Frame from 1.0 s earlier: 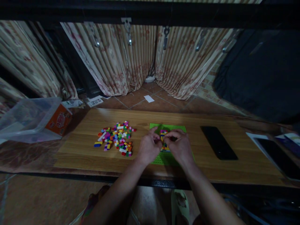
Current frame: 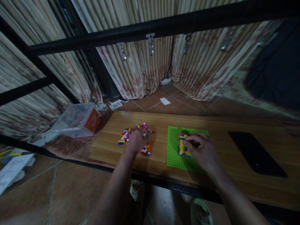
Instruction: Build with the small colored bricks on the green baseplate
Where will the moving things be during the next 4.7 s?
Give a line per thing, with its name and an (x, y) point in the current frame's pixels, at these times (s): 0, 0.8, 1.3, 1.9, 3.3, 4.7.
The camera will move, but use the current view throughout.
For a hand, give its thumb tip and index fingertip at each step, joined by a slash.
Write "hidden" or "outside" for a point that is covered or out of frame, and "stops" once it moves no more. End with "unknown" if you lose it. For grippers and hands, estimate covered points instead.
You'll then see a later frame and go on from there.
small green brick: hidden (170, 134) (181, 136) (180, 135) hidden hidden
left hand: (143, 138)/(148, 133) (174, 137)/(169, 136) (185, 140)/(184, 136) (185, 137)/(184, 135) (179, 143)/(180, 144) (181, 143)/(182, 145)
right hand: (184, 141)/(185, 142) (184, 137)/(181, 136) (186, 137)/(181, 136) (185, 137)/(183, 137) (185, 144)/(184, 144) (185, 141)/(185, 143)

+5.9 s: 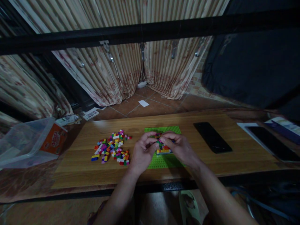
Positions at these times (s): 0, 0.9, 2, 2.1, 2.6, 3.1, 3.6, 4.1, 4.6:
small green brick: (158, 140) (154, 144) hidden hidden hidden hidden hidden (154, 142) (157, 139)
left hand: (160, 144)/(157, 135) (153, 147)/(155, 143) (154, 148)/(157, 144) (154, 148)/(158, 144) (154, 148)/(159, 145) (155, 148)/(158, 145) (154, 148)/(158, 144) (153, 145)/(156, 141) (158, 142)/(158, 141)

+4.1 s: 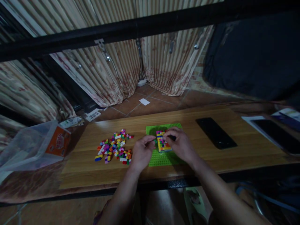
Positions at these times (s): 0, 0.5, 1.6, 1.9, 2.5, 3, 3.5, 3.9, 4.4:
left hand: (154, 143)/(156, 139) (158, 141)/(158, 139) (162, 139)/(158, 135) (162, 140)/(158, 135) (162, 140)/(158, 135) (161, 139)/(155, 134) (112, 147)/(115, 140) (110, 153)/(111, 145) (121, 145)/(122, 137)
right hand: (164, 137)/(162, 139) (159, 139)/(158, 140) (166, 140)/(167, 142) (167, 142)/(168, 143) (167, 138)/(167, 140) (166, 138)/(167, 140) (169, 136)/(169, 136) (169, 137)/(168, 137) (169, 134)/(168, 135)

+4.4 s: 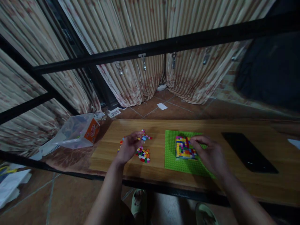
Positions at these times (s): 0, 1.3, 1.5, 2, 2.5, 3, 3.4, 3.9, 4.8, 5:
bunch of pink, orange and blue bricks: (139, 138) (185, 139) (185, 140) (186, 140) (184, 140) (184, 141) (184, 141) (184, 141) (180, 139) (181, 141)
left hand: (145, 142)/(146, 135) (185, 141)/(184, 138) (185, 143)/(183, 138) (191, 147)/(187, 142) (186, 144)/(187, 141) (187, 146)/(185, 141) (186, 145)/(185, 142) (185, 145)/(186, 140) (186, 142)/(181, 139) (190, 144)/(182, 142)
right hand: (192, 141)/(191, 142) (188, 145)/(186, 141) (188, 145)/(187, 139) (189, 144)/(186, 141) (187, 143)/(186, 144) (189, 142)/(186, 145) (189, 142)/(184, 146) (190, 141)/(184, 145) (187, 142)/(185, 142) (188, 142)/(186, 146)

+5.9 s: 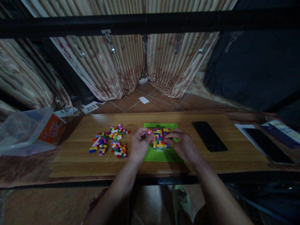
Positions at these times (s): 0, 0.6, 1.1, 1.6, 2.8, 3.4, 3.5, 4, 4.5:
bunch of pink, orange and blue bricks: (150, 132) (149, 133) (151, 134) (153, 135) (151, 133) (151, 134) (151, 134) (151, 134) (158, 136)
left hand: (156, 134)/(151, 133) (156, 135)/(151, 134) (158, 136)/(153, 136) (158, 138)/(154, 135) (157, 134)/(154, 135) (154, 135)/(155, 136) (154, 135)/(155, 136) (155, 136)/(155, 135) (160, 140)/(163, 135)

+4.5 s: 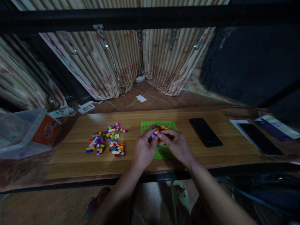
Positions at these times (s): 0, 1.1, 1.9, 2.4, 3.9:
right hand: (160, 135)/(158, 135) (167, 139)/(166, 140) (168, 135)/(167, 137) (166, 134)/(166, 136) (168, 134)/(168, 134)

